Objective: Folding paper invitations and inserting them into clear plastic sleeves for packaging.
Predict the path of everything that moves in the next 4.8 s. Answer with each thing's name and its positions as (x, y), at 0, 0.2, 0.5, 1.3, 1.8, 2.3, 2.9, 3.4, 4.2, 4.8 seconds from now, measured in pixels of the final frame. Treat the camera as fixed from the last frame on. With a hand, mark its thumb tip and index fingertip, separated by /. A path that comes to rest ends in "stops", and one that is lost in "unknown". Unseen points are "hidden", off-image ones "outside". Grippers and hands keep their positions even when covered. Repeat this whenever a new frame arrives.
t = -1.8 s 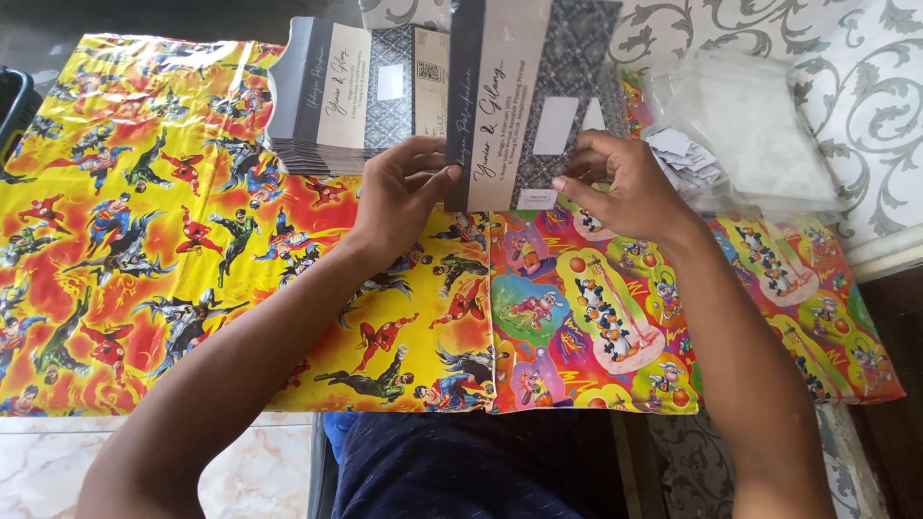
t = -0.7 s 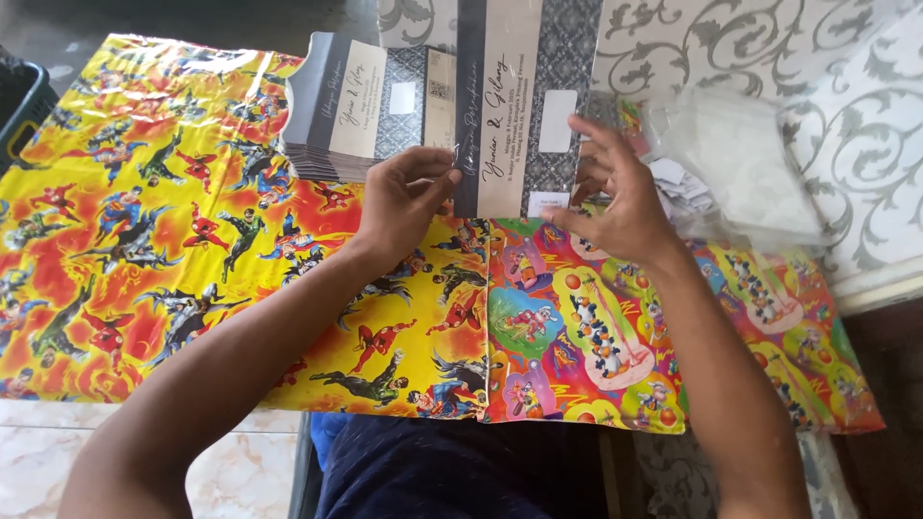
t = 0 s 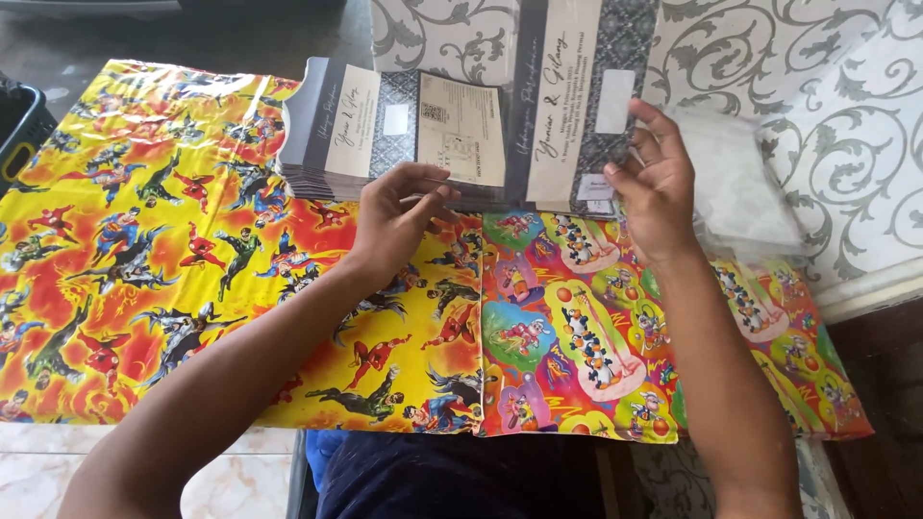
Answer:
invitation in clear plastic sleeve: (580, 98) (589, 96) (591, 99) (559, 144) (555, 157) (555, 158) (563, 151) stops
left hand: (447, 189)/(450, 174) (446, 193)/(452, 173) (447, 195)/(453, 177) (449, 203)/(457, 184) (453, 206)/(463, 187) (447, 201)/(457, 180) (450, 202)/(457, 182) (449, 201)/(457, 183) (434, 193)/(448, 183) (421, 185)/(430, 180)
right hand: (609, 169)/(635, 105) (617, 166)/(646, 104) (618, 166)/(646, 102) (617, 179)/(606, 157) (577, 189)/(593, 172) (545, 215)/(568, 190) (536, 210)/(563, 197) (539, 208)/(560, 192) (547, 205)/(567, 187) (535, 202)/(549, 184)

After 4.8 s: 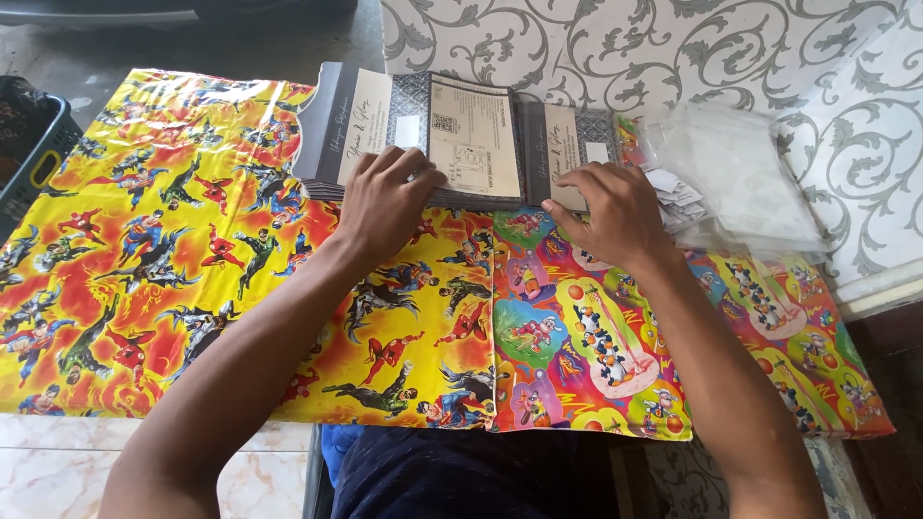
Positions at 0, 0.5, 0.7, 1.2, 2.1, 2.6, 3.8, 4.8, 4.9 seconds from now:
grey and cream paper invitation: (412, 130) (419, 135) (433, 146) (464, 155) (527, 103) (541, 92) (494, 130) (494, 184) (492, 189)
left hand: (432, 186)/(441, 180) (444, 190)/(444, 182) (459, 197)/(451, 198) (476, 205)/(472, 205) (460, 186)/(428, 114) (463, 196)/(441, 121) (416, 155)/(416, 126) (424, 203)/(422, 203) (425, 210)/(418, 209)
right hand: (545, 201)/(558, 183) (536, 212)/(546, 171) (537, 205)/(552, 166) (567, 187)/(556, 173) (661, 140)/(647, 123) (676, 140)/(678, 125) (598, 173)/(587, 142) (576, 201)/(563, 185) (583, 210)/(561, 189)

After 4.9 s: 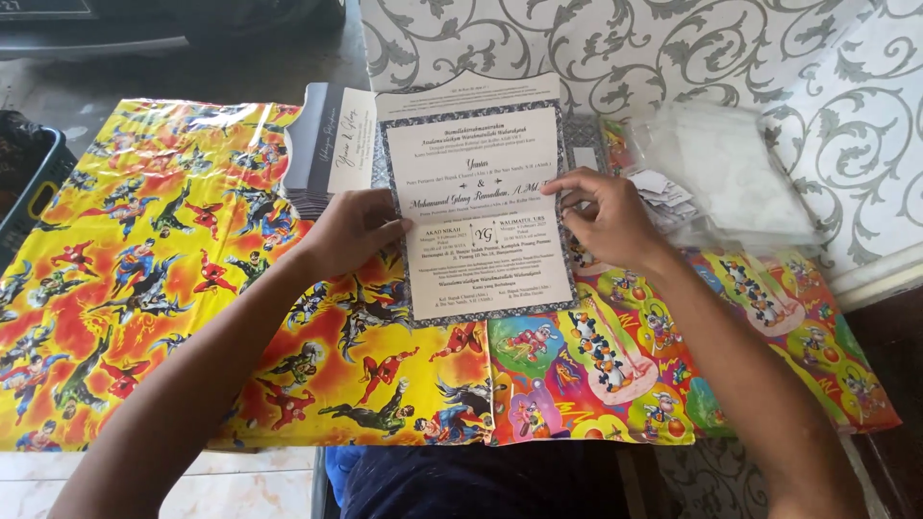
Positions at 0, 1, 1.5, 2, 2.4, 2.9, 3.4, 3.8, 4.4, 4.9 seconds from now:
grey and cream paper invitation: (477, 202) (475, 211) (483, 211) (484, 204) (481, 177) (486, 179) (480, 184) (481, 221) (494, 253) (497, 265)
left hand: (412, 225)/(406, 225) (405, 230)/(403, 230) (405, 230)/(403, 231) (411, 230)/(408, 235) (399, 230)/(410, 232) (411, 218)/(410, 203) (415, 222)/(409, 189) (419, 244)/(401, 167) (421, 240)/(415, 212) (430, 255)/(429, 232)
right hand: (571, 217)/(548, 197) (560, 238)/(535, 225) (562, 233)/(540, 227) (561, 234)/(545, 227) (552, 232)/(545, 227) (544, 226)/(548, 224) (551, 225)/(561, 173) (550, 225)/(565, 171) (557, 228)/(575, 186) (556, 235)/(559, 207)

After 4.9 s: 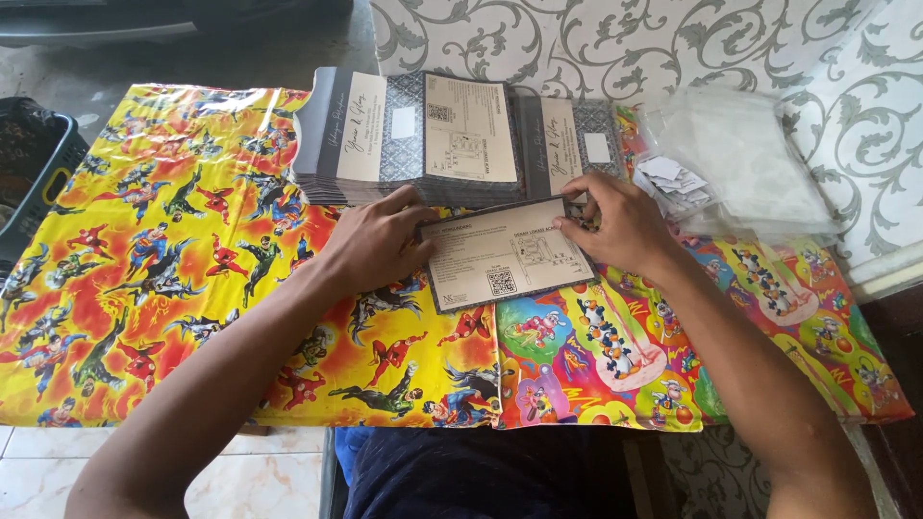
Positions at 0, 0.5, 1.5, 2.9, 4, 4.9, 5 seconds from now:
left hand: (439, 241)/(438, 218) (452, 266)/(440, 222) stops
right hand: (566, 222)/(570, 194) (566, 239)/(579, 217) (584, 284)/(596, 272) (440, 317)/(503, 290) (448, 312)/(513, 291) (597, 284)/(615, 261) (599, 284)/(618, 261)

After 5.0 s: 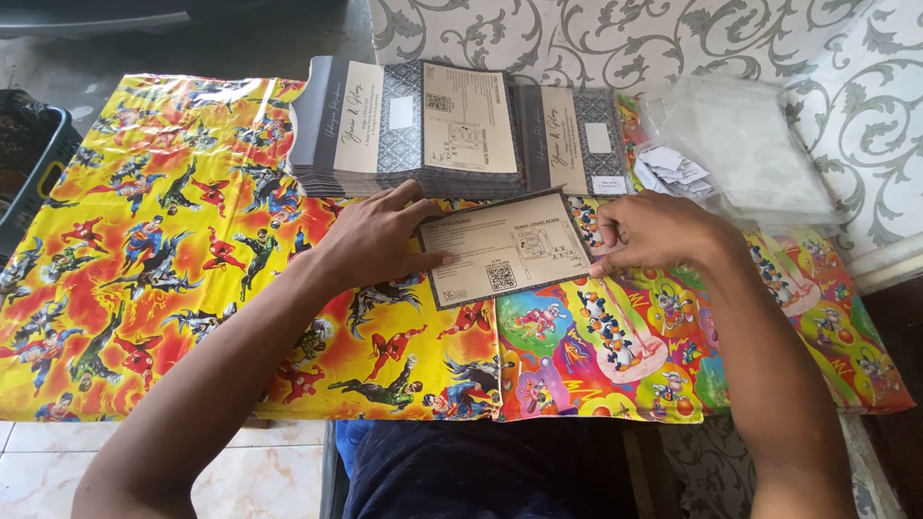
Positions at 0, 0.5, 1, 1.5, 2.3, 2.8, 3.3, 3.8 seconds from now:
right hand: (600, 276)/(619, 252) (597, 273)/(616, 252) (597, 272)/(610, 261) (596, 275)/(604, 262) (588, 278)/(599, 261) (566, 282)/(581, 270) (550, 285)/(568, 273) (498, 295)/(536, 275)

